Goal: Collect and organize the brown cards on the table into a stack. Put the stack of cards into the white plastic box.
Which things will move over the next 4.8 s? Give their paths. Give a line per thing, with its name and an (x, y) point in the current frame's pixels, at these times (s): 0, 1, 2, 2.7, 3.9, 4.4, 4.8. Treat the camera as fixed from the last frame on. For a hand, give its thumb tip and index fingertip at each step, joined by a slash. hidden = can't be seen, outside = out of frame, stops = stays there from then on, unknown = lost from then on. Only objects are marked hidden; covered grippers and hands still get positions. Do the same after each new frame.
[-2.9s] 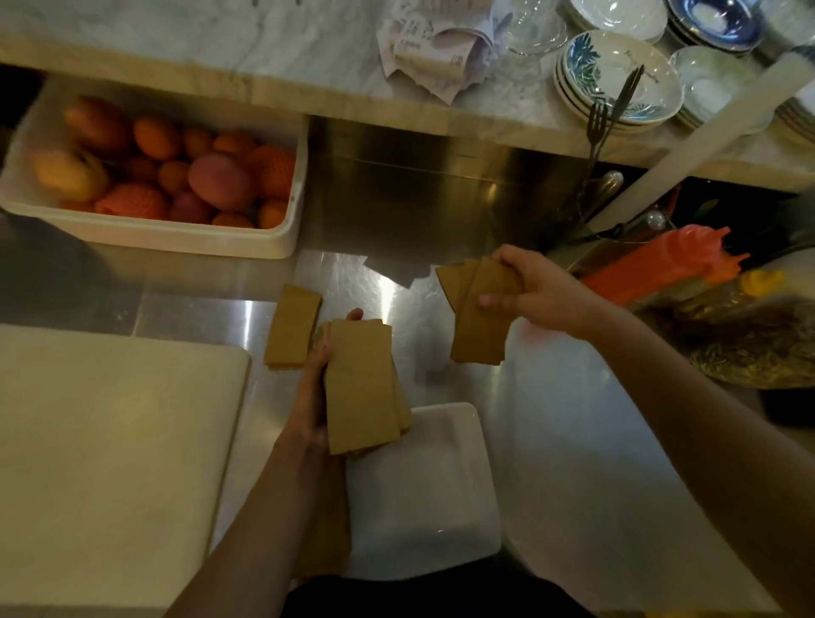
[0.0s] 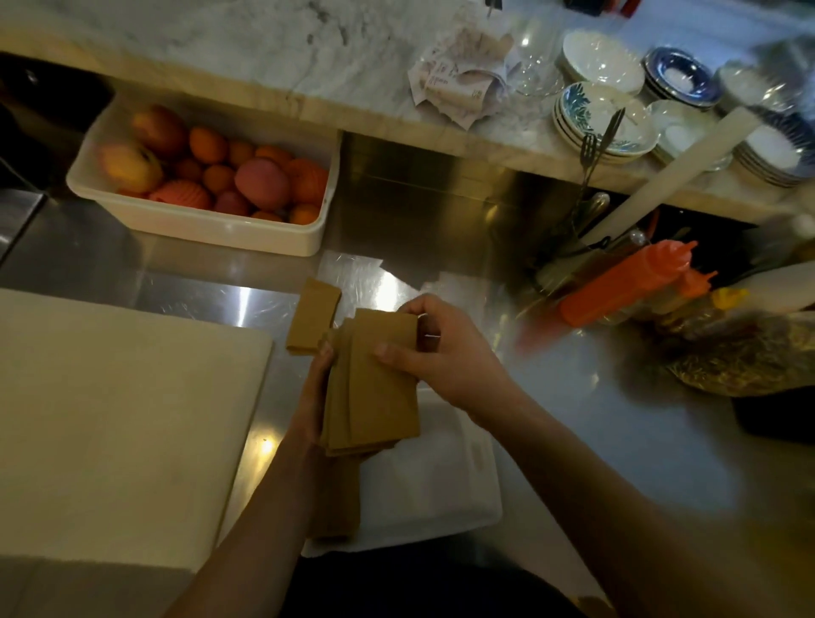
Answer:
thick stack of brown cards: (372, 381) (329, 401) (334, 368) (316, 316) (320, 317) (382, 318) (520, 363)
left hand: (350, 382)/(394, 361) (326, 363)/(324, 351) (329, 339)/(309, 323) (312, 281)/(308, 291) (332, 306)/(323, 302) (382, 317)/(380, 283) (542, 393)/(529, 326)
right hand: (374, 346)/(393, 319) (356, 364)/(344, 363) (358, 341)/(335, 351) (330, 285)/(322, 298) (336, 297)/(327, 301) (391, 317)/(400, 294) (534, 393)/(543, 328)

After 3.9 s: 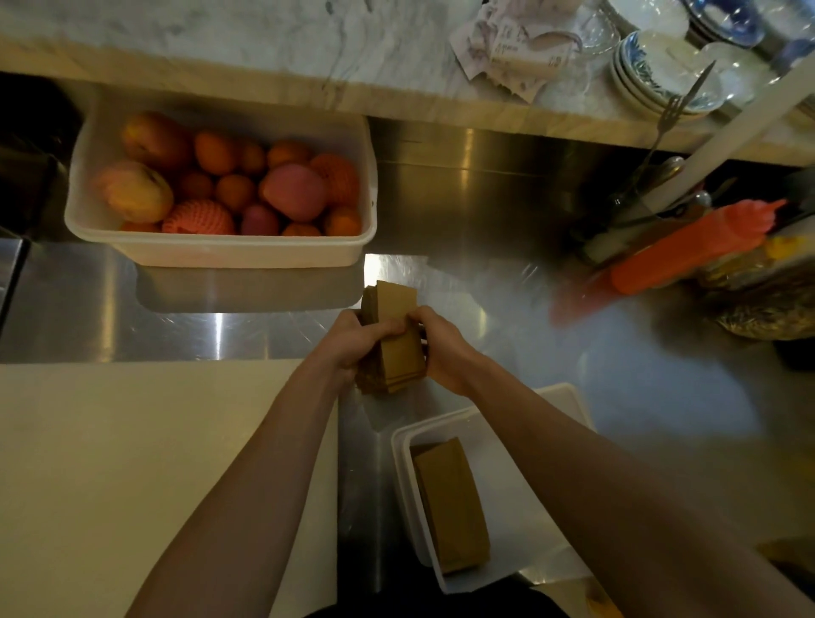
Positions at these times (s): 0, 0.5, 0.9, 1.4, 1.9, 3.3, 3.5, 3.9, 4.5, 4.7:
thick stack of brown cards: (393, 336) (485, 333) (642, 360) (679, 418) (669, 416) (654, 419) stops
left hand: (407, 323)/(389, 317) (496, 336)/(469, 293) (678, 390)/(643, 318) (709, 455)/(661, 384) (658, 459)/(636, 384) (655, 454)/(626, 393) (653, 453)/(624, 392) (644, 453)/(620, 392) (649, 453)/(624, 391) (656, 446)/(630, 392)
right hand: (410, 312)/(397, 316) (503, 334)/(492, 302) (660, 388)/(655, 318) (683, 445)/(679, 384) (679, 453)/(672, 385) (659, 449)/(652, 393) (657, 449)/(651, 393) (656, 448)/(650, 394) (657, 449)/(645, 395) (662, 447)/(650, 392)

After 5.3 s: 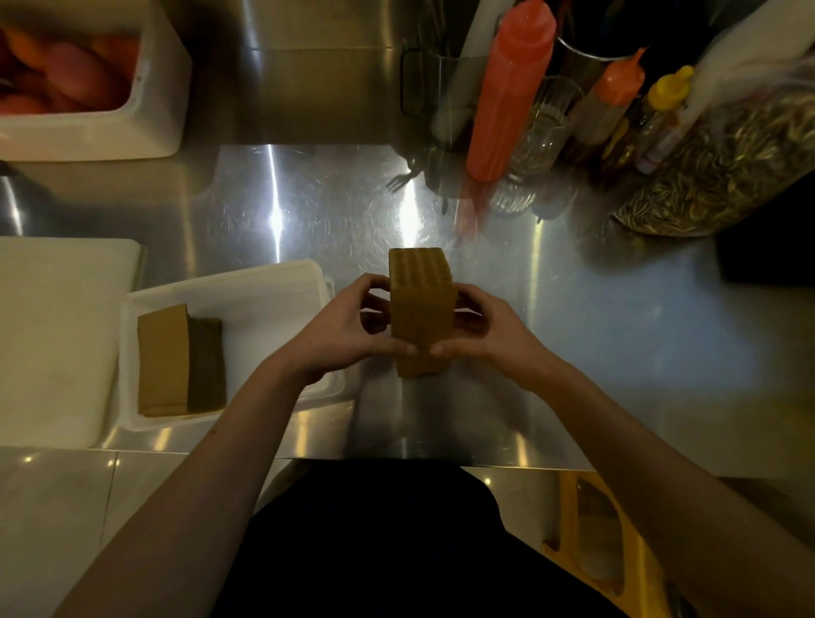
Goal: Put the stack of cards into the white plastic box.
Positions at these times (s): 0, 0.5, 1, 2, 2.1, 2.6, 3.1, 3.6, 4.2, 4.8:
thick stack of brown cards: (422, 311) (352, 323) (244, 343) (294, 329) (299, 330) (301, 331) (300, 332) (297, 333) (299, 332) (291, 337)
left hand: (416, 348)/(400, 284) (354, 343)/(348, 299) (233, 349)/(258, 319) (296, 328)/(286, 313) (298, 329)/(292, 313) (299, 332)/(306, 314) (300, 332)/(302, 311) (298, 328)/(303, 312) (297, 333)/(306, 317) (291, 335)/(304, 321)
right hand: (430, 342)/(436, 286) (370, 332)/(388, 295) (256, 347)/(284, 315) (305, 314)/(293, 325) (304, 315)/(289, 324) (303, 319)/(288, 327) (320, 336)/(297, 331) (323, 337)/(302, 331) (322, 336)/(298, 334) (323, 336)/(324, 324)

